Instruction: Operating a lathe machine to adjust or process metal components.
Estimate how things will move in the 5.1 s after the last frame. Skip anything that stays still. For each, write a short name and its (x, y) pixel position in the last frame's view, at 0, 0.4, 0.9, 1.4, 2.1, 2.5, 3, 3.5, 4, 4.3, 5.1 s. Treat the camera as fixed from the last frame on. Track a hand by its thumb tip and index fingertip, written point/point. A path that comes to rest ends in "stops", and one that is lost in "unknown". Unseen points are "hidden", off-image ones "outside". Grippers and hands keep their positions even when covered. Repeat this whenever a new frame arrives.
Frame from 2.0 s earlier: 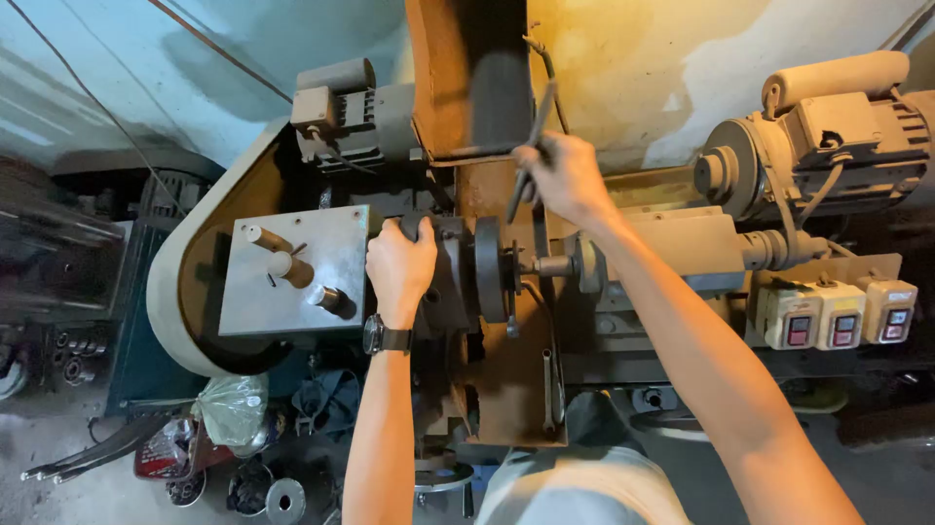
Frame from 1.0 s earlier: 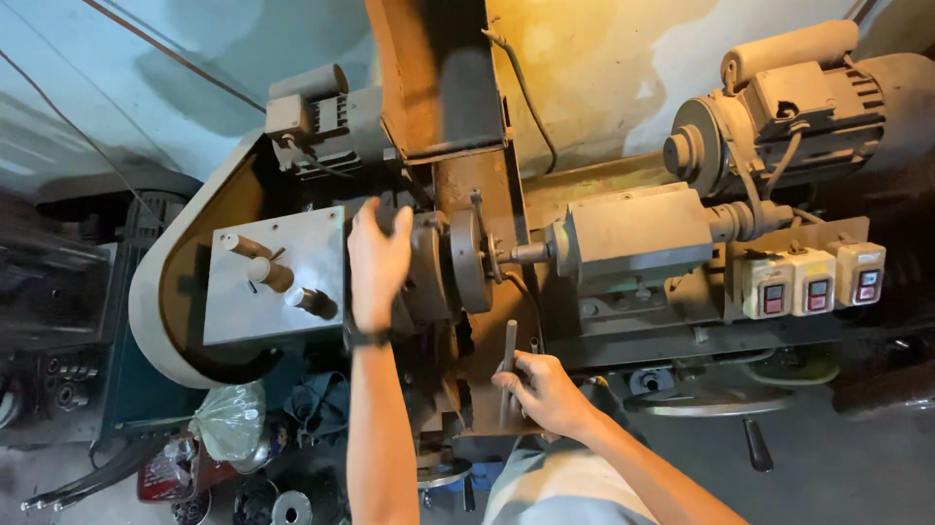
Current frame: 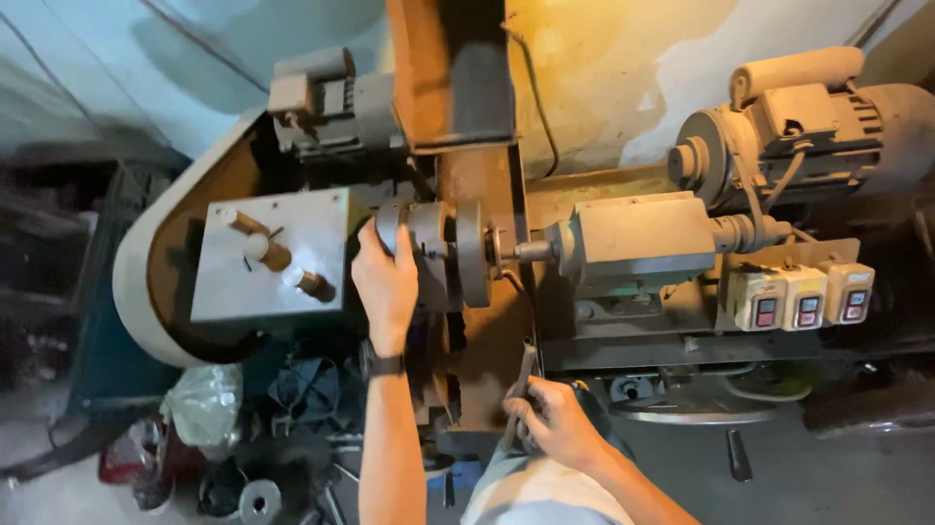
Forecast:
T-handle chuck key: (519, 394) (523, 382) (458, 408) (454, 415) (490, 394) (492, 394) (492, 399) (482, 417) (460, 417) (456, 421) (489, 395)
round steel lathe chuck: (431, 257) (418, 257) (418, 257) (418, 257) (420, 267) (426, 258) (422, 261) (401, 280) (401, 280) (401, 280) (434, 258)
left hand: (403, 233)/(380, 221) (378, 422)/(366, 407) (398, 466)/(379, 477) (397, 472)/(388, 487) (394, 208)/(382, 229) (415, 315)/(380, 300) (401, 217)/(365, 211) (387, 466)/(376, 457) (410, 481)/(384, 489) (397, 489)/(378, 498) (409, 206)/(387, 218)
right hand: (512, 408)/(515, 413) (508, 406)/(518, 416) (441, 423)/(464, 438) (436, 434)/(462, 446) (489, 409)/(482, 408) (489, 408)/(483, 410) (491, 410)/(485, 412) (478, 438)/(472, 433) (445, 431)/(466, 447) (441, 433)/(466, 450) (489, 410)/(484, 413)

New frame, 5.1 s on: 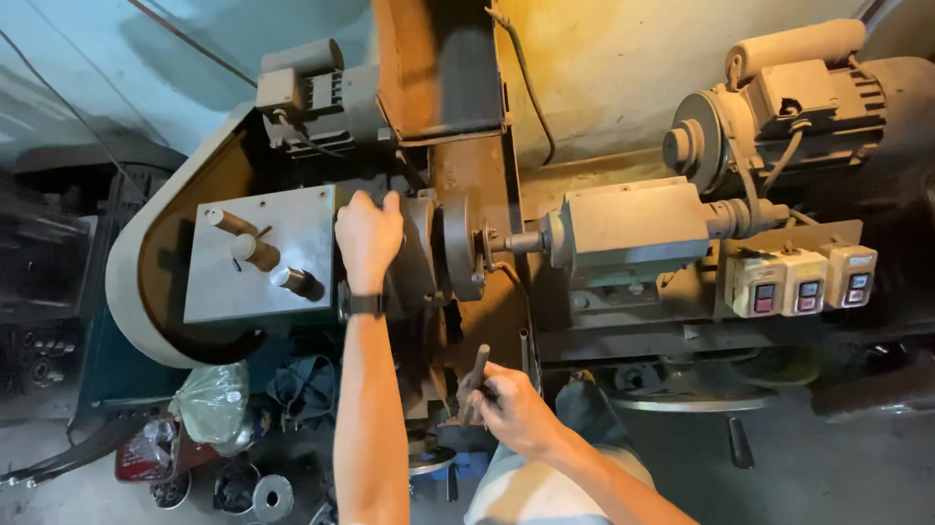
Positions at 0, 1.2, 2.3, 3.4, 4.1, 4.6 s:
slim steel wrench: (524, 353) (524, 353) hidden (513, 304) (500, 299) (511, 306)
left hand: (392, 196)/(371, 209) (401, 308)/(366, 293) (379, 197)/(365, 209) (382, 222)/(365, 214) (375, 237)/(354, 228) (382, 257)/(352, 241)
right hand: (475, 397)/(470, 400) (485, 402)/(483, 407) (502, 362)/(499, 360) (505, 273)/(506, 263) (490, 273)/(492, 269) (506, 274)/(508, 273)

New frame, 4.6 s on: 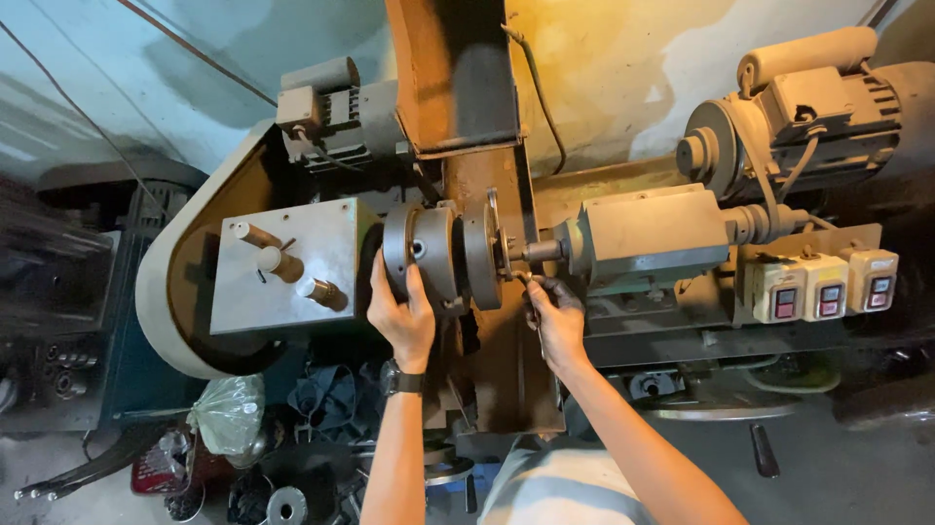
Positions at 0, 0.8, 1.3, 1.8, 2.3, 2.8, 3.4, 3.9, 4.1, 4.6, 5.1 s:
slim steel wrench: (535, 314) (528, 312) (528, 308) (539, 309) (533, 312) (531, 311) (541, 313) (532, 318) (532, 314) (527, 360) (535, 354)
left hand: (411, 264)/(382, 248) (415, 227)/(393, 221) (415, 242)/(390, 229) (431, 313)/(390, 303) (420, 243)/(395, 232) (416, 248)/(393, 233) (427, 304)/(384, 290) (416, 253)/(390, 237) (416, 263)/(390, 245) (418, 257)/(389, 241) (422, 266)/(391, 249)
right hand: (530, 281)/(531, 281) (519, 280)/(520, 278) (519, 282)/(519, 282) (532, 285)/(532, 284) (522, 286)/(521, 283) (523, 283)/(520, 286) (534, 284)/(536, 284) (522, 280)/(522, 282) (523, 283)/(522, 285) (526, 335)/(533, 331) (508, 369)/(505, 372)

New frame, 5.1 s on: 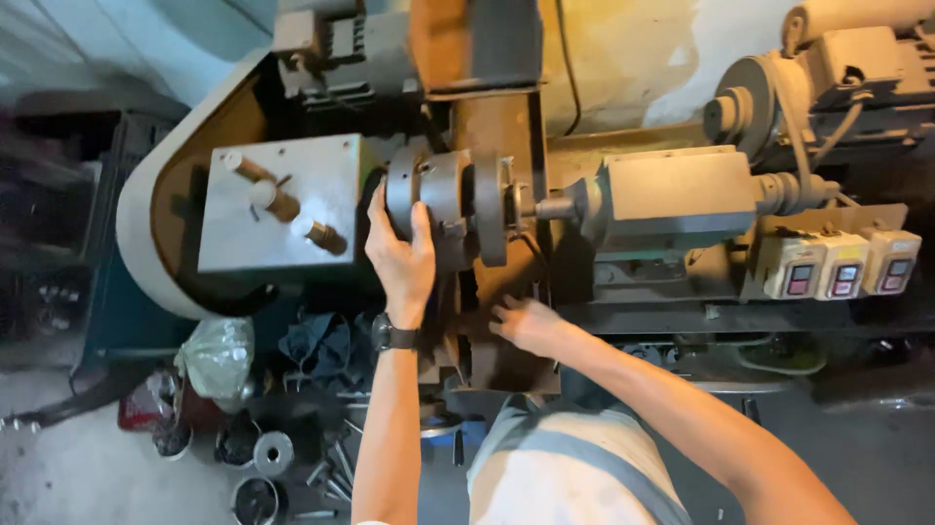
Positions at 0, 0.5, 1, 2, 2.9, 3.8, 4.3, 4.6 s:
T-handle chuck key: hidden (486, 367) (466, 360) (475, 366) (470, 362) (477, 354) (507, 350) (519, 357)
left hand: (417, 206)/(384, 185) (438, 450)/(420, 440) (445, 435)/(444, 438) (363, 430)/(354, 438) (403, 412)/(405, 417) (373, 407)/(360, 401) (425, 164)/(400, 159) (415, 167)/(396, 172)
right hand: (499, 323)/(496, 326) (475, 381)/(467, 372) (445, 373)/(449, 370) (453, 375)/(454, 373) (449, 368)/(456, 378) (462, 366)/(469, 368) (497, 367)/(493, 359) (510, 373)/(502, 367)

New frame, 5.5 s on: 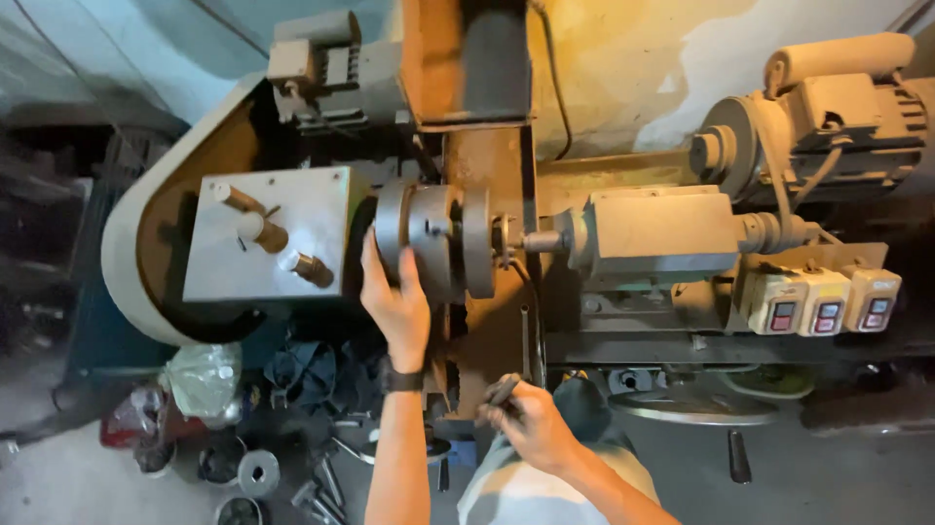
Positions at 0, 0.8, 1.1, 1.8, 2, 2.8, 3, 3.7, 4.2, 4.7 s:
T-handle chuck key: (498, 398) (450, 396) (449, 401) (474, 394) (483, 389) (475, 389) (473, 385) (447, 402) (445, 395) (466, 383)
left hand: (410, 253)/(375, 231) (392, 448)/(372, 460) (389, 450)/(372, 460) (416, 187)/(392, 187) (412, 172)/(392, 187) (416, 206)/(383, 185) (411, 290)/(374, 263) (395, 439)/(381, 454) (387, 439)/(378, 456) (417, 191)/(386, 180)
right hand: (485, 411)/(489, 409) (430, 409)/(437, 418) (431, 414)/(438, 423) (462, 409)/(461, 405) (470, 400)/(470, 399) (470, 400)/(470, 400) (462, 403)/(463, 400) (430, 411)/(433, 414) (428, 403)/(433, 415) (456, 394)/(452, 386)

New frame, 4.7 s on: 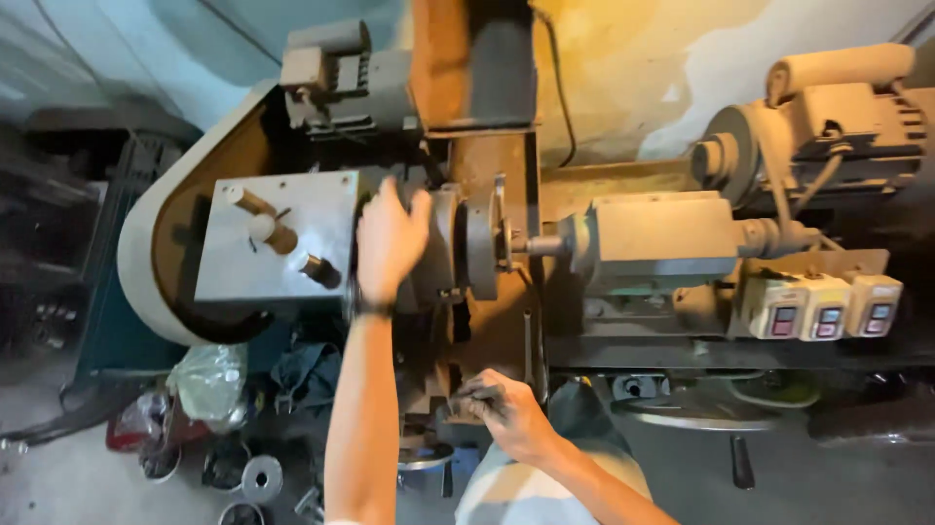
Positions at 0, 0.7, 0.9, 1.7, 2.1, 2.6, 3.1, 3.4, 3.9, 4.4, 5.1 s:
T-handle chuck key: (475, 395) (494, 388) (497, 390) (549, 358) (560, 359) (541, 139) (508, 154) (586, 132) (503, 363) (511, 366) (512, 369)
left hand: (423, 207)/(393, 197) (429, 326)/(398, 309) (428, 219)/(402, 201) (421, 293)/(383, 272) (412, 220)/(389, 203) (424, 199)/(401, 203) (424, 202)/(403, 205) (415, 203)/(396, 200) (425, 332)/(398, 321) (410, 194)/(383, 193) (425, 233)/(405, 212)
right hand: (465, 406)/(461, 398) (484, 398)/(484, 394) (485, 399)/(485, 397) (535, 366)/(534, 362) (547, 364)/(545, 357) (524, 142)/(532, 164) (500, 167)/(510, 186) (549, 139)/(551, 163) (497, 375)/(494, 374) (499, 381)/(497, 379) (507, 386)/(501, 382)

